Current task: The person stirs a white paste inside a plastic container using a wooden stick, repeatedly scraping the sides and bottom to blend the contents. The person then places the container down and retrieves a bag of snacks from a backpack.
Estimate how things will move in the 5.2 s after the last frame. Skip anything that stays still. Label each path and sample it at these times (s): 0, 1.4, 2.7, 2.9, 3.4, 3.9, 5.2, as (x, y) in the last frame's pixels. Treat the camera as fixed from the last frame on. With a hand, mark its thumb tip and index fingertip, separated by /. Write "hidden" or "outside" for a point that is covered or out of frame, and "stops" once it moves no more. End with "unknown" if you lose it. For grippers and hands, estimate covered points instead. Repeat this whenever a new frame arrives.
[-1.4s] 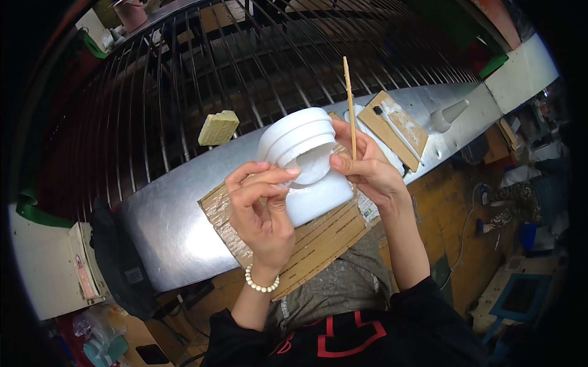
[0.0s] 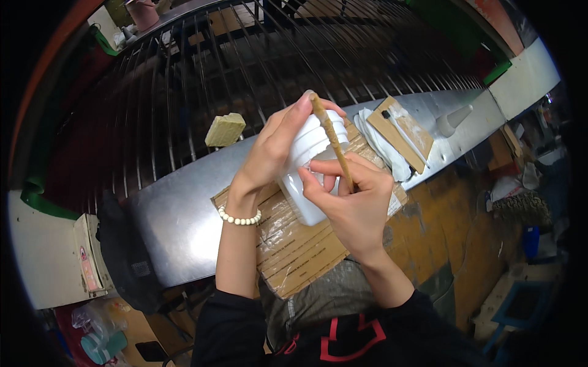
white plastic paste container: (311, 165) (318, 168) (314, 149) (313, 146) (335, 147) (322, 147) (316, 146)
wooden stick: (333, 140) (457, 81) (395, 119) (395, 116) (391, 107) (380, 109) (376, 106)
left hand: (305, 93)/(339, 115) (286, 106)/(318, 109) (285, 72)/(316, 90) (284, 65)/(313, 84) (323, 66)/(342, 89) (308, 72)/(333, 92) (296, 67)/(327, 89)
right hand: (305, 177)/(312, 162) (448, 110)/(453, 101) (441, 143)/(427, 121) (430, 138)/(413, 117) (415, 128)/(421, 117) (407, 117)/(404, 114) (406, 108)/(406, 102)

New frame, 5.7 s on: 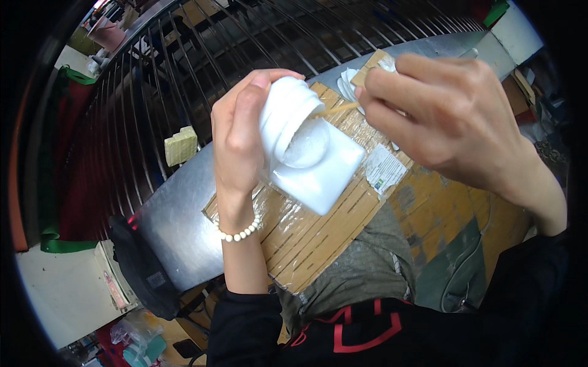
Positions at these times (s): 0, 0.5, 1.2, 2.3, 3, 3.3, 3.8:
white plastic paste container: (305, 147) (304, 162) (303, 165) (300, 160) (292, 154) stops
wooden stick: (343, 108) (355, 145) (356, 139) (361, 158) (363, 171) (353, 156) (381, 146)
pale yellow stack of labels: (181, 147) (181, 147) (181, 147) (181, 147) (165, 146) (162, 193) (191, 247)
left hand: (254, 75)/(296, 79) (250, 103)/(295, 95) (255, 107)/(300, 98) (242, 108)/(287, 89) (168, 147)/(153, 149) (141, 198)/(137, 190) (137, 210)/(139, 189)
right hand: (386, 114)/(387, 102) (414, 136)/(390, 136) (392, 134)/(385, 134) (387, 164)/(387, 179) (388, 168)/(381, 169) (392, 155)/(386, 168) (433, 136)/(423, 143)

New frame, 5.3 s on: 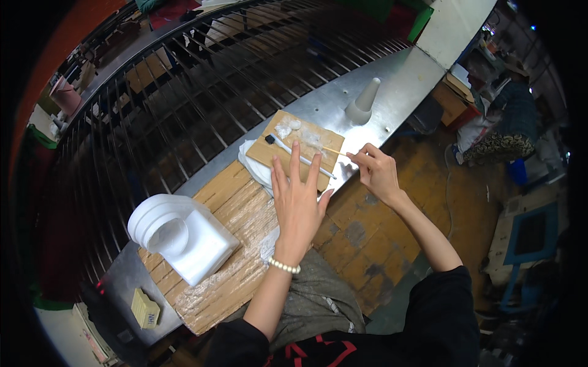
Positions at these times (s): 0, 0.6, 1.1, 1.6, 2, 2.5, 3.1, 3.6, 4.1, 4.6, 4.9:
white plastic paste container: (182, 238) (182, 238) (182, 238) (182, 238) (182, 238) (182, 238) (182, 238) (182, 238) (182, 238) (187, 219) (183, 218)
wooden stick: (333, 150) (334, 153) (334, 156) (334, 153) (334, 161) (343, 160) (343, 173) (398, 131) (248, 214) (182, 185) (186, 166)
left hand: (329, 190)/(318, 163) (326, 190)/(317, 174) (326, 191)/(317, 175) (324, 193)/(317, 177) (324, 194)/(317, 176) (325, 194)/(316, 176) (324, 195)/(315, 177) (338, 212)/(318, 177) (103, 222)/(118, 190) (145, 167)/(166, 166) (134, 168)/(154, 165)
right hand: (361, 163)/(350, 157) (362, 166)/(350, 155) (359, 166)/(346, 161) (356, 169)/(347, 153) (357, 177)/(346, 169) (360, 170)/(354, 159) (364, 176)/(352, 175) (407, 155)/(393, 146) (305, 209)/(268, 203) (215, 178)/(203, 175) (208, 149)/(190, 156)

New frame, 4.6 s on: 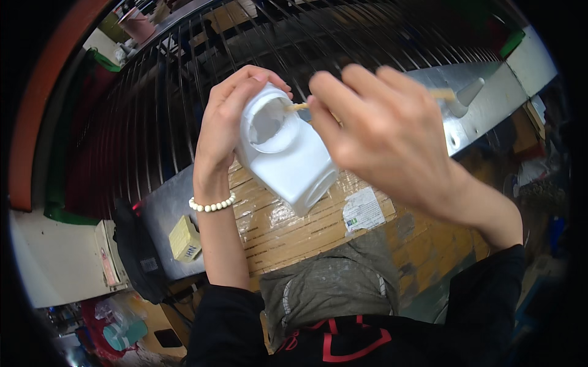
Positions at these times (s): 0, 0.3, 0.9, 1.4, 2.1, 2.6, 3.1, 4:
white plastic paste container: (287, 149) (278, 148) (271, 150) (268, 159) (268, 188) (266, 193) (263, 192) (267, 195)
wooden stick: (305, 106) (304, 92) (291, 90) (298, 135) (272, 230) (258, 240) (269, 252) (270, 251)
left hand: (257, 78)/(280, 85) (238, 78)/(263, 82) (211, 86)/(239, 85) (190, 127)/(212, 113) (198, 235)/(197, 199) (194, 242)/(195, 213) (189, 242)/(192, 211) (194, 249)/(193, 217)
right hand: (347, 109)/(334, 101) (332, 82)/(313, 83) (317, 85)/(313, 84) (358, 162)/(335, 137) (314, 270)/(296, 241) (297, 265)/(279, 250) (295, 253)/(273, 256) (301, 261)/(285, 250)

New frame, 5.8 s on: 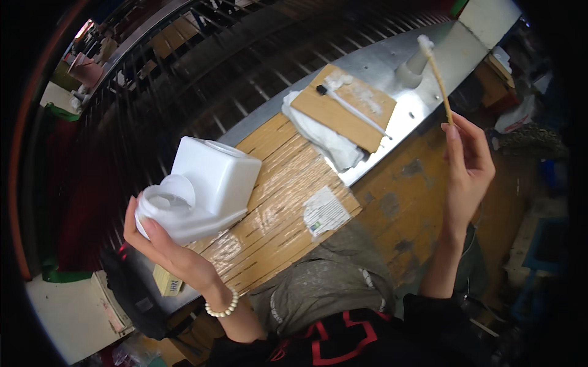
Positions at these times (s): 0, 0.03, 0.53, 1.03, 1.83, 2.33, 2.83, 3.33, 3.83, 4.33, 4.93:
white plastic paste container: (198, 191) (198, 188) (206, 170) (206, 170) (206, 170) (206, 170) (212, 191) (225, 222) (223, 226) (219, 223) (212, 218)
wooden stick: (439, 83) (437, 88) (398, 114) (398, 121) (410, 142) (456, 97) (360, 170) (258, 238) (268, 269) (223, 289) (219, 284)
left hand: (139, 228)/(135, 202) (141, 215)/(134, 193) (337, 192)/(331, 161) (369, 158)/(361, 141) (372, 154)/(364, 141) (283, 159)/(235, 140) (147, 191)/(161, 175) (157, 261)/(131, 224) (160, 270)/(132, 236) (141, 272)/(129, 250) (142, 271)/(127, 251)
right hand: (441, 133)/(441, 120) (450, 125)/(450, 113) (420, 136)/(417, 132) (420, 146)/(413, 134) (433, 158)/(421, 156) (469, 140)/(460, 120) (382, 199)/(367, 180) (293, 237)/(271, 234) (302, 266)/(287, 257) (263, 292)/(236, 279) (254, 295)/(244, 292)

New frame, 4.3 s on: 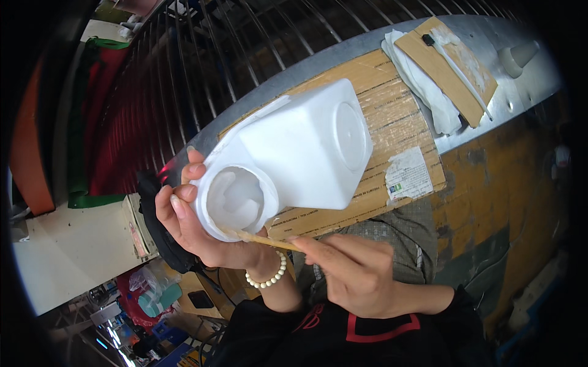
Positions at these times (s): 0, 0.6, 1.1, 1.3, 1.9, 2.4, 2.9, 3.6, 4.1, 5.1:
white plastic paste container: (287, 161) (279, 153) (316, 137) (329, 135) (326, 145) (325, 147) (311, 148) (301, 150) (289, 153) (288, 159)
wooden stick: (276, 243) (272, 236) (341, 217) (358, 222) (346, 238) (341, 236) (330, 237) (309, 240) (336, 218) (306, 221)
left hand: (177, 209)/(165, 181) (178, 209)/(163, 183) (230, 182)/(187, 149) (255, 179)/(209, 152) (249, 200)/(205, 186) (250, 198)/(207, 189) (219, 205)/(178, 191) (204, 205)/(167, 190) (178, 212)/(149, 190) (172, 210)/(153, 193)
right hand: (320, 255)/(296, 235) (311, 257)/(299, 250) (381, 252)/(347, 275) (381, 249)/(350, 263) (372, 262)/(344, 285) (369, 262)/(343, 282) (357, 262)/(336, 264) (337, 265)/(319, 267) (391, 238)/(388, 228) (355, 220)/(343, 221)

